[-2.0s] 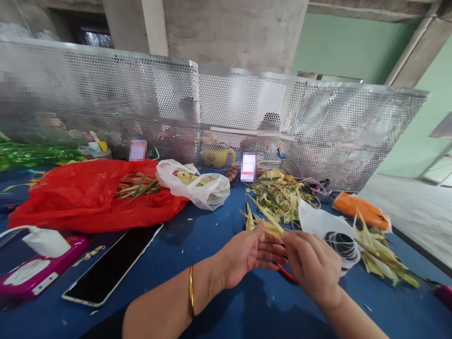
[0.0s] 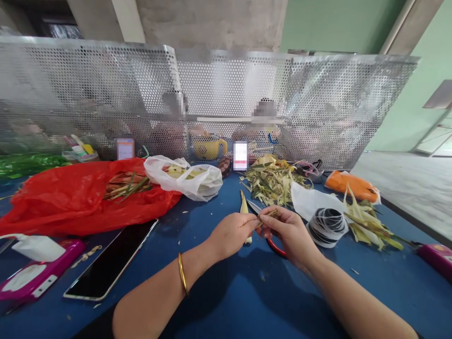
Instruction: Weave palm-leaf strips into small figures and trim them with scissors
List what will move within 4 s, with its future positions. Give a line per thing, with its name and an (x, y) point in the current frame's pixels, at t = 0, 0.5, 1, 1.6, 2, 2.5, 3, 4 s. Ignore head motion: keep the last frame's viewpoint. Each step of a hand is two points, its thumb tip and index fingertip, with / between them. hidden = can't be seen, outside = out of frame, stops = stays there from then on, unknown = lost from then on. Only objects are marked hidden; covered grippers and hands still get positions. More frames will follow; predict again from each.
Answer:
bunch of palm-leaf strips: (264, 219) (262, 221) (252, 209) (217, 234) (215, 229) (224, 242) (226, 253) (224, 257)
red and yellow scissors: (272, 235) (272, 235) (272, 235) (271, 227) (237, 229) (225, 225) stops
left hand: (260, 219)/(260, 236) (258, 225)/(259, 240) (248, 214)/(245, 228) (230, 204)/(230, 208) (232, 198)/(232, 204) (244, 211)/(243, 220) (246, 215)/(245, 223) (238, 220)/(239, 226)
right hand: (260, 217)/(259, 218) (260, 214)/(262, 221) (262, 212)/(259, 210) (290, 231)/(284, 228) (250, 245)/(241, 223) (284, 214)/(284, 213) (282, 212)/(280, 215) (282, 212)/(280, 212)

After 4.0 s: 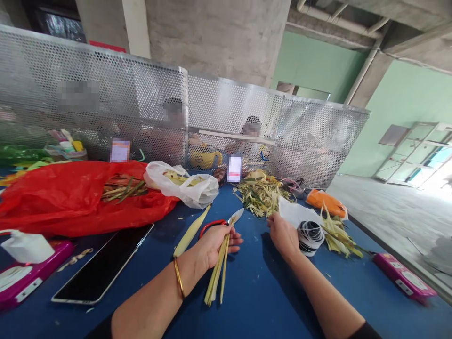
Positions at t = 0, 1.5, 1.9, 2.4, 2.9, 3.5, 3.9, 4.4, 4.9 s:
bunch of palm-leaf strips: (221, 261) (220, 260) (215, 257) (217, 254) (218, 254) (213, 248) (208, 245) stops
red and yellow scissors: (220, 228) (220, 228) (220, 228) (220, 228) (220, 228) (220, 228) (225, 233) (258, 267) (291, 303)
coil of black and white wire: (310, 237) (278, 229) (295, 250) stops
left hand: (234, 227)/(235, 232) (236, 228)/(237, 233) (231, 222)/(232, 228) (237, 223)/(236, 232) (239, 222)/(237, 232) (232, 219)/(230, 225) (231, 213)/(226, 221) stops
right hand: (271, 222)/(269, 222) (272, 219)/(287, 220) (299, 240)/(293, 225) (275, 213)/(268, 216) (257, 211)/(252, 213) (254, 259)/(255, 270) (217, 240)/(216, 240) (266, 280)/(259, 255) (289, 292)/(283, 307)

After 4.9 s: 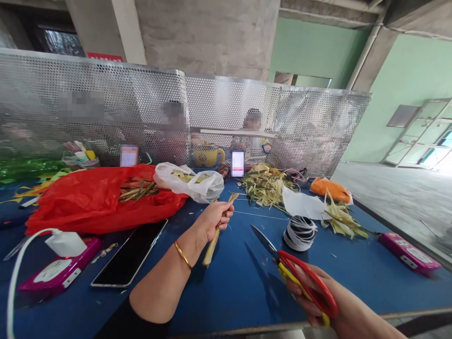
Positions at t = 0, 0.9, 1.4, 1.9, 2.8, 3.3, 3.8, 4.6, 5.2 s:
bunch of palm-leaf strips: (218, 232) (214, 230) (216, 232) (231, 239) (239, 243) (235, 239) (233, 241) (257, 240) (218, 232)
red and yellow scissors: (295, 273) (279, 256) (277, 259) stops
coil of black and white wire: (300, 234) (300, 234) (297, 233) (304, 222) (308, 219) stops
left hand: (235, 203)/(231, 210) (233, 202)/(231, 209) (237, 205)/(233, 213) (251, 214)/(249, 224) (262, 221)/(262, 229) (253, 215)/(254, 221) (254, 219)/(255, 224) (256, 239)/(257, 251) (244, 221)/(244, 229)
right hand: (293, 266)/(289, 280) (267, 253)/(272, 256) (291, 226)/(308, 215) (297, 213)/(306, 206) (255, 214)/(260, 225) (252, 223)/(254, 227) (259, 213)/(264, 222) (259, 217)/(262, 226) (258, 224)/(259, 234)

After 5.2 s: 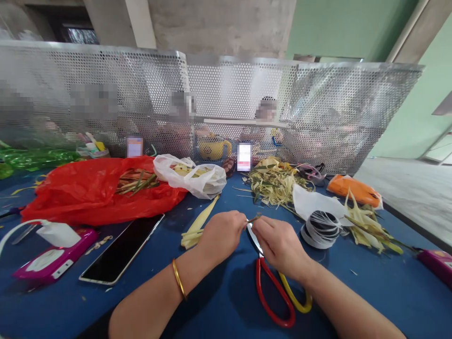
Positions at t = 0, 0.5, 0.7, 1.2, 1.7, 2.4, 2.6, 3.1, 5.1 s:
bunch of palm-leaf strips: (212, 234) (250, 212) (249, 213) (232, 230) (256, 225) (261, 243) (254, 216) (261, 252) (239, 248)
left hand: (243, 223)/(243, 233) (246, 213)/(248, 224) (245, 215)/(247, 228) (245, 219)/(245, 231) (254, 225)/(256, 238) (261, 240)/(261, 254) (253, 215)/(255, 228) (257, 250)/(256, 264) (253, 218)/(254, 226)
right hand: (258, 230)/(259, 242) (254, 223)/(260, 235) (256, 227)/(255, 237) (252, 246)/(250, 259) (265, 211)/(270, 219) (268, 212)/(273, 224) (264, 212)/(266, 219) (259, 226)/(267, 236) (248, 224)/(252, 235)

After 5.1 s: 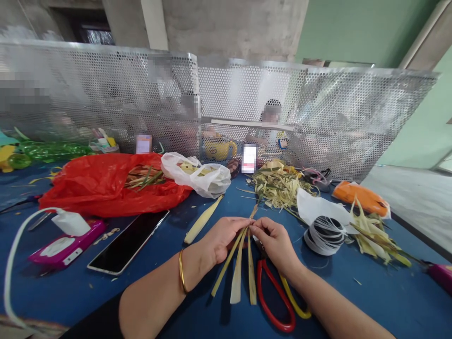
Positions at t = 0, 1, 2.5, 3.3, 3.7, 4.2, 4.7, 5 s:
bunch of palm-leaf strips: (241, 249) (224, 262) (242, 283) (245, 290) (247, 284) (243, 282) (241, 281) (240, 278)
left hand: (256, 219)/(256, 228) (249, 221)/(250, 235) (260, 234)/(252, 239) (261, 237)/(257, 241) (261, 231)/(255, 237) (258, 232)/(253, 232) (257, 236)/(251, 233) (248, 234)/(249, 232)
right hand: (251, 225)/(254, 237) (255, 221)/(256, 225) (254, 227)/(258, 234) (260, 220)/(259, 222) (253, 241)/(254, 242) (256, 234)/(261, 239) (258, 233)/(246, 221) (257, 234)/(248, 227)

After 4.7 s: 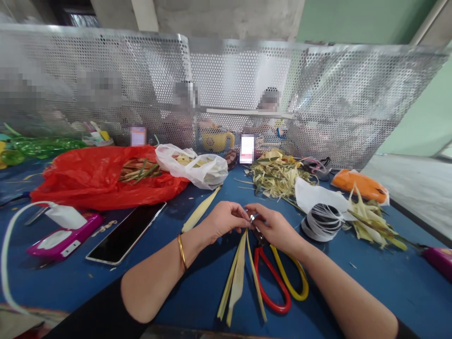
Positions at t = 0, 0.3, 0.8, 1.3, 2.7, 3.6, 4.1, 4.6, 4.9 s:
bunch of palm-leaf strips: (239, 267) (237, 265) (229, 259) (227, 256) (229, 256) (228, 260) (230, 262) (226, 254) (224, 251)
left hand: (254, 225)/(248, 222) (245, 223)/(247, 222) (246, 218)/(248, 220) (247, 216)/(248, 218) (246, 210)/(242, 213) (254, 219)/(250, 221) (256, 219)/(251, 223) (252, 215)/(251, 218) (250, 218)/(249, 217)
right hand: (255, 222)/(243, 211) (255, 223)/(245, 216) (252, 222)/(245, 221) (251, 221)/(251, 223) (252, 222)/(255, 227) (251, 216)/(254, 219) (252, 218)/(248, 213) (252, 218)/(254, 223) (252, 221)/(250, 225)

